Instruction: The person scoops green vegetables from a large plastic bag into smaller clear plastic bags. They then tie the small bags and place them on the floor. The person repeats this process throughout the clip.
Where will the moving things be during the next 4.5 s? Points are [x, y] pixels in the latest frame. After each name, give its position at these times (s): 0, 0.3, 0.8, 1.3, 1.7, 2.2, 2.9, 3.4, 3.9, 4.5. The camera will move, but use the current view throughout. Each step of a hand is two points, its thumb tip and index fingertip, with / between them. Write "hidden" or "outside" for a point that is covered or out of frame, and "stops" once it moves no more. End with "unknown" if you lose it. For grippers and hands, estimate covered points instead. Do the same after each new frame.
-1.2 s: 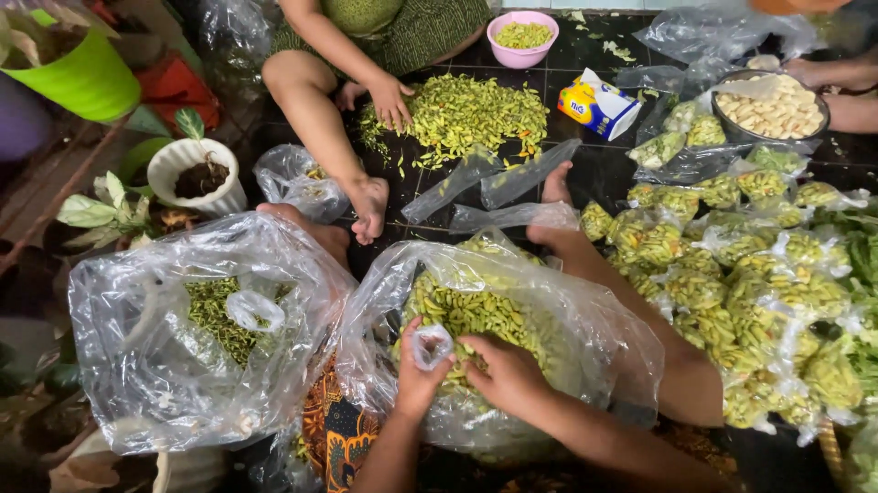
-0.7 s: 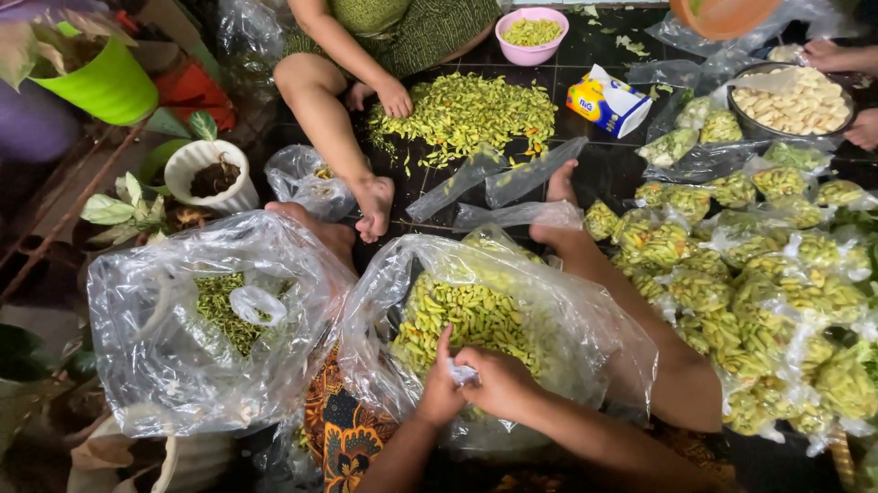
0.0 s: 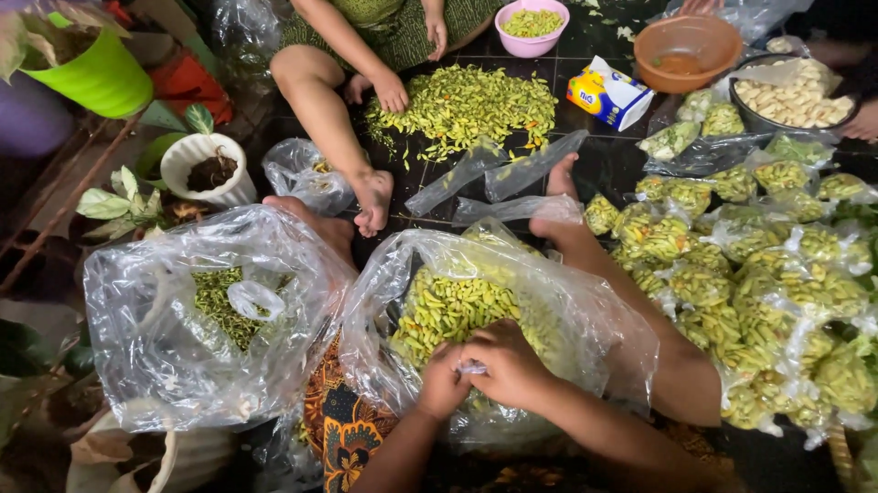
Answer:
small clear plastic bag of green vegetables: [473, 371] [489, 363] [495, 376] [468, 377] [456, 360] [469, 368] [463, 359] [478, 367] [469, 373] [472, 373]
left hand: [472, 361]/[472, 368] [474, 363]/[472, 361] [472, 364]/[473, 360] [473, 373]/[478, 366] [425, 324]/[424, 318] [463, 357]/[460, 340] [462, 353]/[467, 345] [474, 358]/[475, 354] [463, 365]/[462, 362] [457, 359]/[465, 354]
right hand: [468, 371]/[460, 371] [485, 353]/[486, 328] [515, 339]/[514, 330] [489, 381]/[470, 371] [472, 376]/[487, 387] [479, 353]/[477, 354] [468, 361]/[465, 354] [476, 348]/[480, 340] [471, 359]/[466, 359] [470, 350]/[467, 349]

